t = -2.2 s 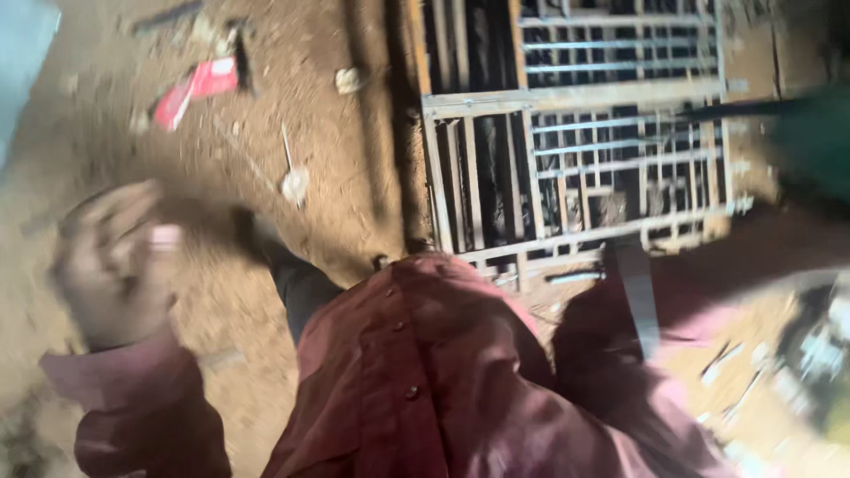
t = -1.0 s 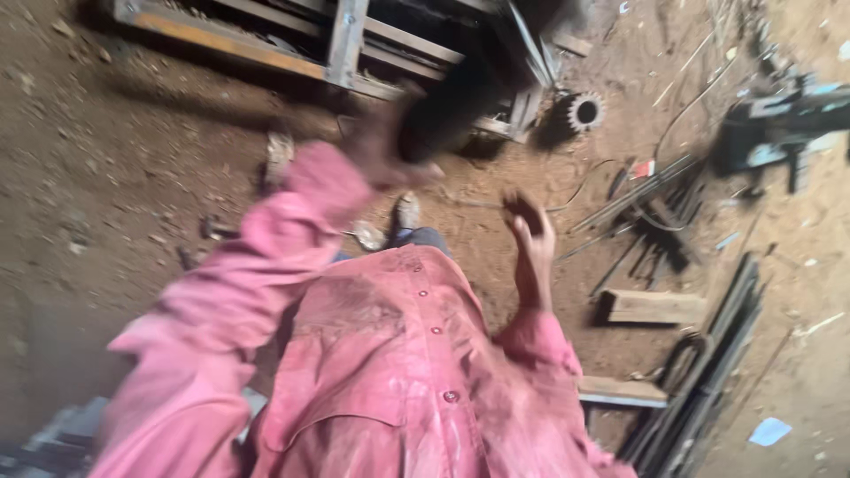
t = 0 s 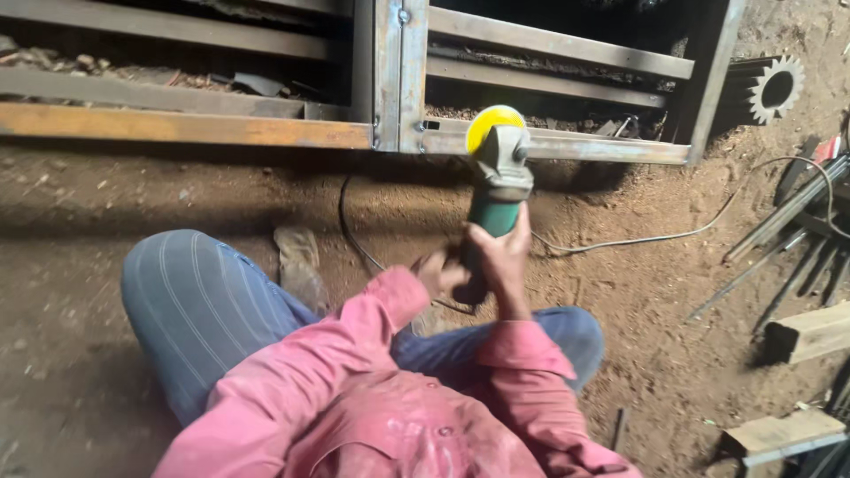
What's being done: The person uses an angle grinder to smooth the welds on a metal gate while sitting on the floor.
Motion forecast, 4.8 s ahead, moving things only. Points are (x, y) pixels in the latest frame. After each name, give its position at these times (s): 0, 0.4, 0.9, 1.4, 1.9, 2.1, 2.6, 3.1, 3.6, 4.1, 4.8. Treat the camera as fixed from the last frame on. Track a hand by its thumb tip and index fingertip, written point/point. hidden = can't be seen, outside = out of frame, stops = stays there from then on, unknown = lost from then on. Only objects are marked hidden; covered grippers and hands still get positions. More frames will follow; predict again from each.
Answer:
green angle grinder with yellow disc: (494, 206) (471, 196) (478, 192) (470, 186) (469, 205) (468, 206) (456, 199) (421, 180) (434, 179) (441, 172) (424, 207)
left hand: (464, 273)/(460, 254) (474, 194)/(469, 205) (481, 191)/(466, 204) (474, 188)/(462, 196) (473, 212)/(474, 197) (469, 211)/(471, 198) (459, 206)/(459, 195) (423, 185)/(425, 178) (434, 180)/(439, 181) (443, 172)/(441, 177) (429, 212)/(431, 197)
right hand: (468, 226)/(497, 198) (455, 215)/(484, 181) (461, 209)/(489, 178) (455, 208)/(487, 176) (454, 223)/(487, 188) (450, 221)/(484, 189) (441, 220)/(475, 184) (411, 206)/(438, 166) (417, 202)/(445, 161) (423, 193)/(453, 154) (413, 230)/(435, 186)

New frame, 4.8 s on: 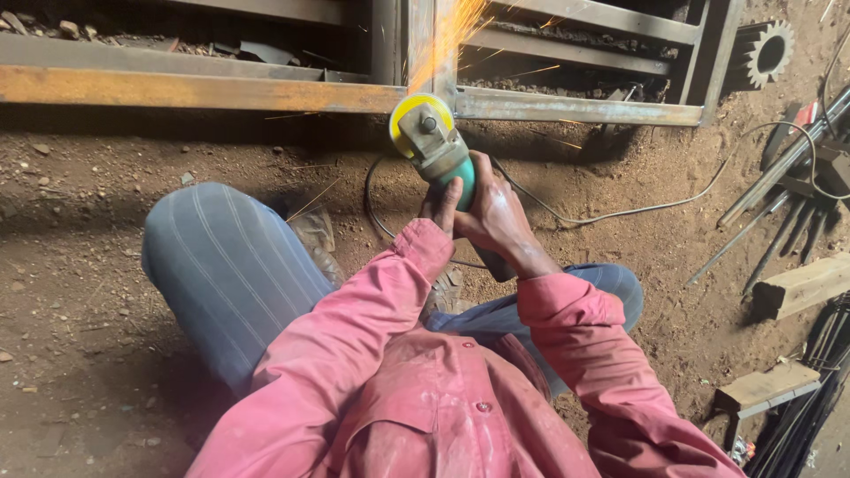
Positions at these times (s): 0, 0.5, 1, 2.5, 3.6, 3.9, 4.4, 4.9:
green angle grinder with yellow disc: (452, 177) (459, 183) (467, 179) (677, 172) (665, 201) (659, 200) (668, 198) (599, 201)
left hand: (456, 183)/(453, 167) (462, 185)/(457, 171) (471, 183)/(466, 171) (677, 173)/(636, 179) (654, 198)/(628, 196) (651, 195)/(627, 198) (666, 198)/(630, 207) (548, 288)/(528, 230)
right hand: (445, 203)/(466, 152) (448, 206)/(471, 157) (454, 208)/(478, 157) (678, 200)/(708, 175) (674, 213)/(707, 204) (666, 218)/(702, 205) (668, 211)/(697, 202) (579, 214)/(625, 191)

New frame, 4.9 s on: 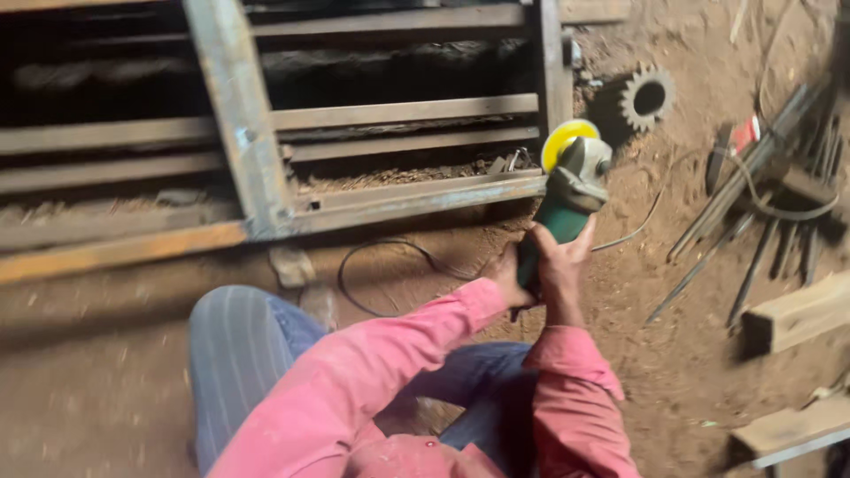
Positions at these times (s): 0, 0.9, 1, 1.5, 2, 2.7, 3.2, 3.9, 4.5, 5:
green angle grinder with yellow disc: (563, 215) (324, 138) (292, 127) (281, 117) (280, 118) (289, 116) (286, 118) (260, 123) (247, 116) (317, 106)
left hand: (540, 303)/(516, 254) (299, 245)/(283, 214) (325, 197)/(315, 180) (297, 156)/(317, 147) (274, 133)/(300, 122) (296, 157)/(317, 142) (299, 173)/(294, 151) (287, 176)/(298, 153) (241, 139)/(271, 107) (330, 144)/(353, 138)
right hand: (536, 224)/(578, 201) (310, 168)/(340, 115) (269, 143)/(302, 98) (245, 124)/(279, 88) (250, 123)/(286, 89) (257, 119)/(292, 87) (251, 119)/(277, 79) (222, 121)/(253, 83) (227, 126)/(260, 87) (287, 107)/(322, 76)

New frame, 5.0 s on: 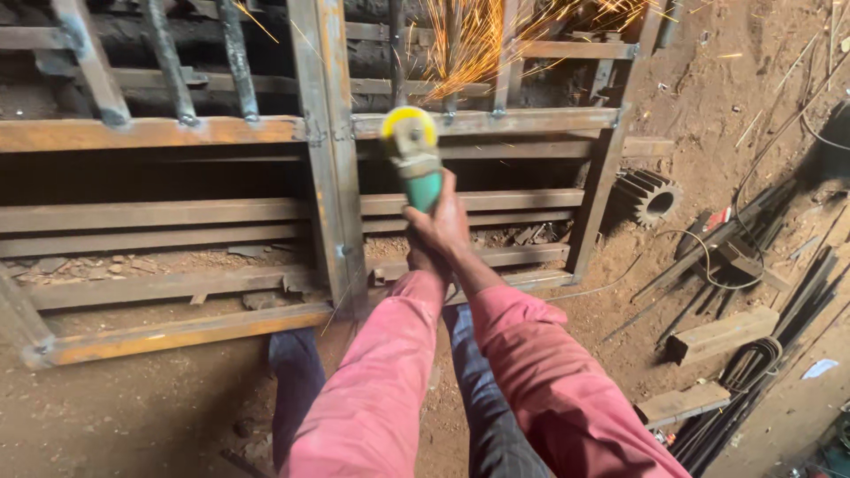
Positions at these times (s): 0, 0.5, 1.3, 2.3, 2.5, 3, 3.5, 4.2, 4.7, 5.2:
green angle grinder with yellow disc: (421, 183) (397, 181) (486, 172) (550, 149) (547, 156) (560, 172) (553, 170) (555, 174) (563, 202) (336, 200)
left hand: (422, 213)/(440, 201) (398, 212)/(418, 197) (491, 201)/(483, 201) (527, 172)/(535, 176) (525, 176)/(536, 180) (524, 191)/(544, 194) (521, 193)/(538, 197) (522, 194)/(536, 198) (531, 217)/(534, 221) (324, 232)/(355, 212)
right hand: (410, 209)/(443, 168) (391, 201)/(422, 158) (474, 186)/(509, 157) (544, 159)/(574, 148) (546, 164)/(577, 151) (560, 173)/(596, 162) (552, 177)/(586, 165) (556, 179)/(588, 168) (545, 208)/(579, 203) (322, 236)/(358, 189)

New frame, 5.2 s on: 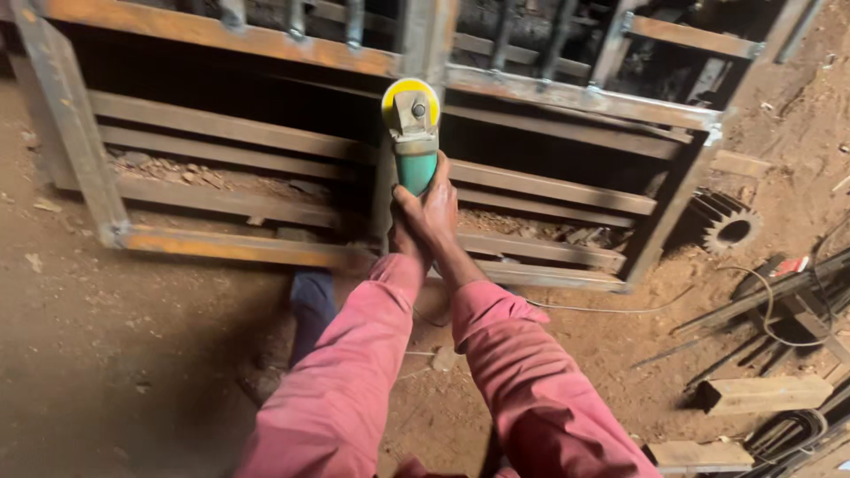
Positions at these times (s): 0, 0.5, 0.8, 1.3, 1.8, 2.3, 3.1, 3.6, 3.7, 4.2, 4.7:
green angle grinder with yellow disc: (416, 162) (412, 130) (345, 119) (355, 128) (353, 126) (389, 129) (398, 121) (319, 109) (317, 109) (334, 116) (174, 86)
left hand: (396, 192)/(427, 180) (382, 156)/(419, 151) (340, 161)/(380, 141) (339, 161)/(368, 137) (338, 162)/(376, 145) (407, 165)/(399, 157) (413, 161)/(388, 150) (328, 160)/(353, 130) (327, 165)/(353, 138) (331, 151)/(363, 126) (243, 151)/(240, 113)
right hand: (402, 190)/(443, 152) (376, 147)/(420, 118) (313, 148)/(354, 106) (323, 152)/(365, 113) (321, 150)/(365, 111) (370, 154)/(411, 116) (385, 145)/(422, 110) (288, 148)/(321, 95) (284, 150)/(317, 98) (292, 152)/(329, 104) (153, 142)/(164, 83)

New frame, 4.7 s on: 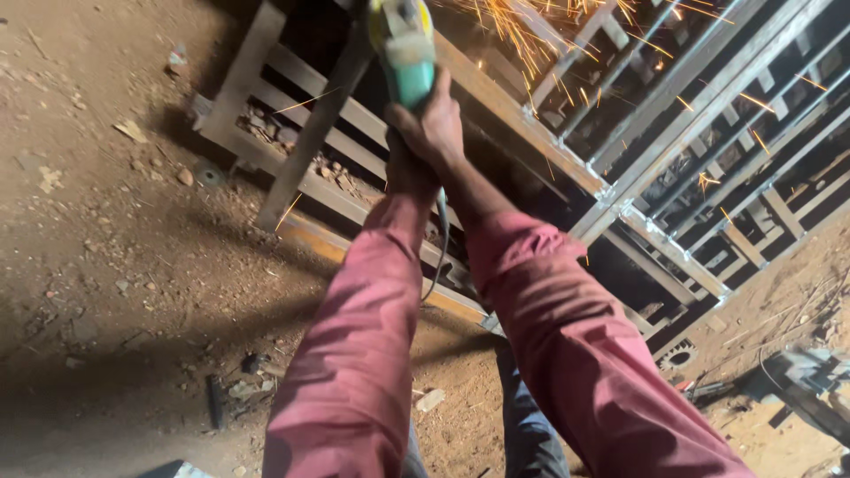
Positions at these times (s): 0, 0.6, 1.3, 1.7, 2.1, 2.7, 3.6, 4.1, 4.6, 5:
green angle grinder with yellow disc: (410, 72) (436, 111) (426, 104) (424, 99) (433, 177) (416, 309) (333, 242) (321, 235) (343, 254) (337, 251)
left hand: (393, 146)/(423, 118) (426, 147)/(431, 142) (401, 139)/(435, 128) (395, 139)/(433, 127) (402, 210)/(437, 196) (376, 330)/(386, 318) (322, 261)/(329, 260) (308, 257)/(335, 260) (316, 271)/(351, 265) (310, 277)/(343, 269)
right hand: (394, 112)/(433, 72) (405, 135)/(451, 99) (396, 132)/(441, 89) (392, 127)/(436, 92) (400, 210)/(446, 173) (387, 345)/(414, 307) (310, 257)/(351, 232) (302, 257)/(343, 232) (315, 268)/(358, 242) (308, 267)/(352, 236)

